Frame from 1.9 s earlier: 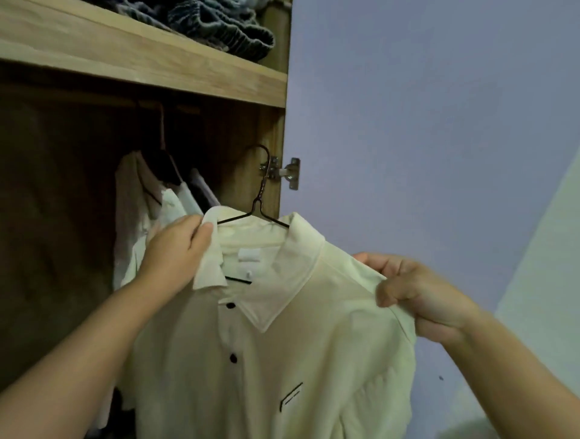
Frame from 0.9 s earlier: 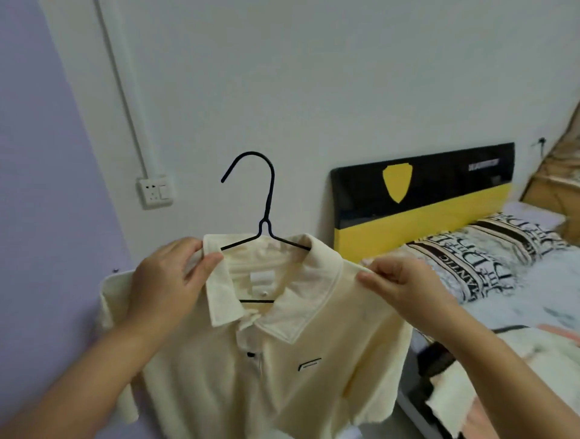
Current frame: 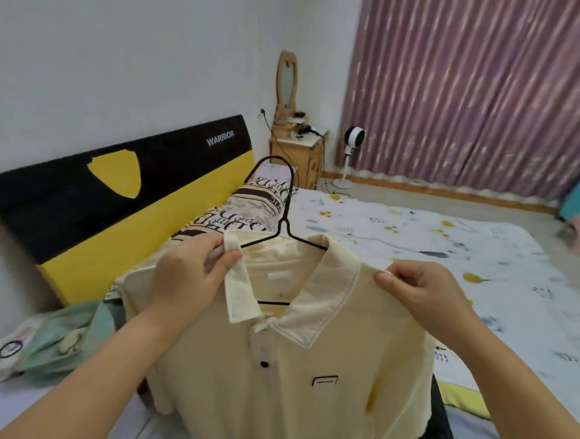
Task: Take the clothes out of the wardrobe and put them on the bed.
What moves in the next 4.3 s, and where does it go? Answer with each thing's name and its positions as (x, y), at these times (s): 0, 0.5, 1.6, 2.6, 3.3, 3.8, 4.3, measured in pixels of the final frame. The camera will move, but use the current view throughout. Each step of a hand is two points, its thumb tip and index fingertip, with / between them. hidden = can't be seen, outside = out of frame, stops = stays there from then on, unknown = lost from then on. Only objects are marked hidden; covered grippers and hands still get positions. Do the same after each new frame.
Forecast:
cream polo shirt on a black hanger: (281, 385) (313, 273) (319, 312) (309, 326) stops
left hand: (239, 250)/(222, 261) (303, 181)/(294, 184) (311, 282)/(307, 270) (310, 258)/(307, 259) (247, 296)/(242, 296) (186, 357)/(173, 359) outside
right hand: (374, 272)/(387, 293) (395, 205)/(401, 219) (356, 263)/(357, 267) (337, 268)/(337, 269) (310, 301)/(309, 298) (276, 304)/(268, 297) (126, 435)/(112, 425)

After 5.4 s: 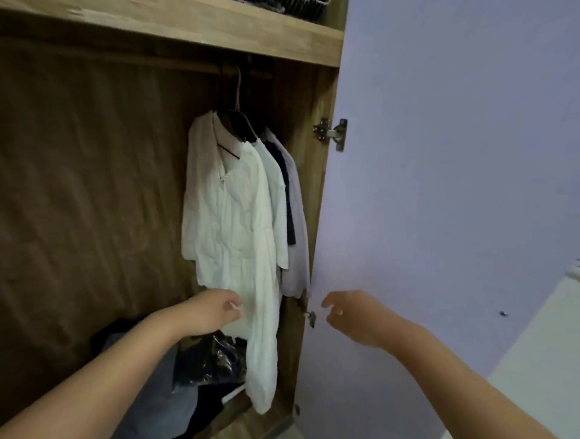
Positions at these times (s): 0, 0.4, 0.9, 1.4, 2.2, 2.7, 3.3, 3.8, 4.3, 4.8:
white padded jacket on a black hanger: (231, 235) (231, 235) (221, 225) (224, 222) (339, 387) outside outside hidden hidden hidden
left hand: (243, 309)/(243, 300) (223, 219)/(226, 202) (208, 185)/(209, 164) (202, 159)/(209, 145) (297, 223)/(278, 237) (390, 265)/(359, 278) outside unknown
right hand: (326, 310)/(319, 301) (256, 163)/(257, 144) (221, 158)/(207, 135) (234, 153)/(225, 128) (441, 310)/(393, 269) outside unknown

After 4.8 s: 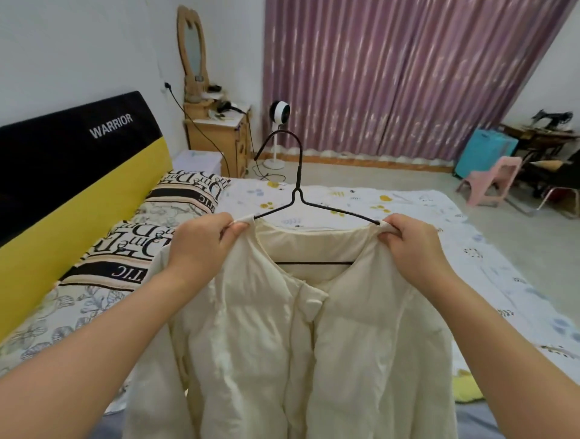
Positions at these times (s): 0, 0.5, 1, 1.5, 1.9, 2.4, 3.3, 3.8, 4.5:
white padded jacket on a black hanger: (304, 367) (297, 331) (289, 366) (290, 372) (289, 366) stops
left hand: (244, 222)/(221, 241) (268, 232)/(257, 215) (286, 295)/(270, 279) (275, 301)/(267, 284) (267, 297)/(263, 296) (217, 321)/(214, 316) outside unknown
right hand: (383, 230)/(376, 232) (338, 223)/(336, 225) (303, 272)/(314, 261) (301, 297)/(308, 282) (301, 302)/(302, 301) (290, 329)/(290, 322) outside unknown

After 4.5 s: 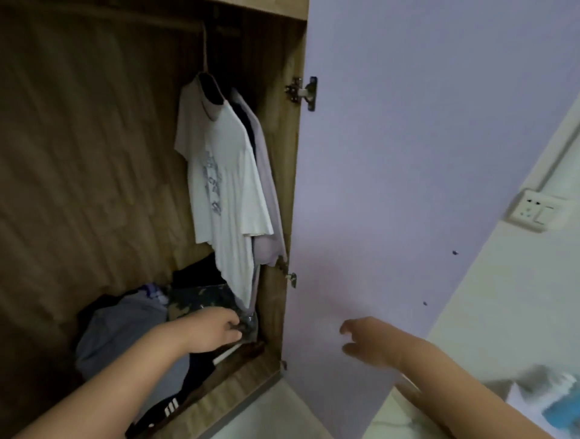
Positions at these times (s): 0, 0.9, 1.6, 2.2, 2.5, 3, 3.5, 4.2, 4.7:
light grey cartoon T-shirt on a pink hanger: (222, 190) (198, 159) (183, 149) (274, 271) (336, 337) (396, 417) outside hidden hidden
left hand: (244, 330)/(240, 321) (206, 151)/(211, 126) (181, 114)/(190, 94) (234, 156)/(240, 157) (294, 208)/(284, 218) (418, 271)/(407, 265) outside unknown
right hand: (341, 340)/(337, 322) (215, 128)/(211, 123) (206, 116)/(191, 88) (357, 231)/(321, 212) (455, 298)/(421, 281) outside unknown

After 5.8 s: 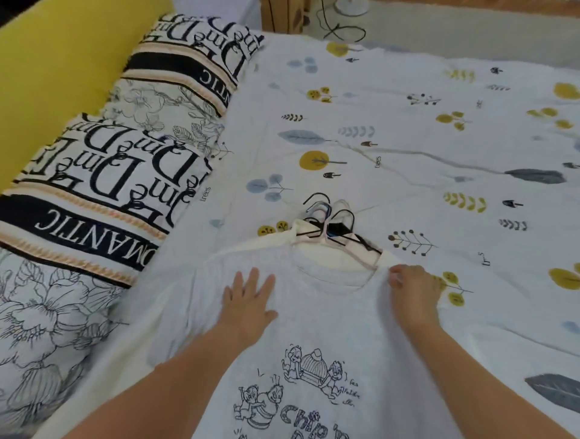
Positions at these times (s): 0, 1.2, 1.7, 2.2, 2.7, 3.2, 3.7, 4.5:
light grey cartoon T-shirt on a pink hanger: (304, 389) outside stops
left hand: (274, 306)/(268, 271) outside unknown
right hand: (397, 283)/(392, 277) outside outside unknown

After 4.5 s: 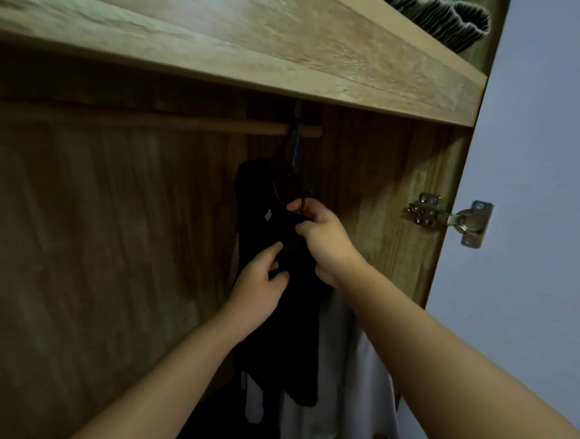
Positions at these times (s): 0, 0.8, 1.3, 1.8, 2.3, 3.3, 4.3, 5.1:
black T-shirt on a black hanger: (281, 290) outside outside hidden hidden hidden hidden hidden
left hand: (288, 267)/(283, 233) (369, 307)/(356, 271) outside unknown
right hand: (298, 231)/(284, 212) outside unknown

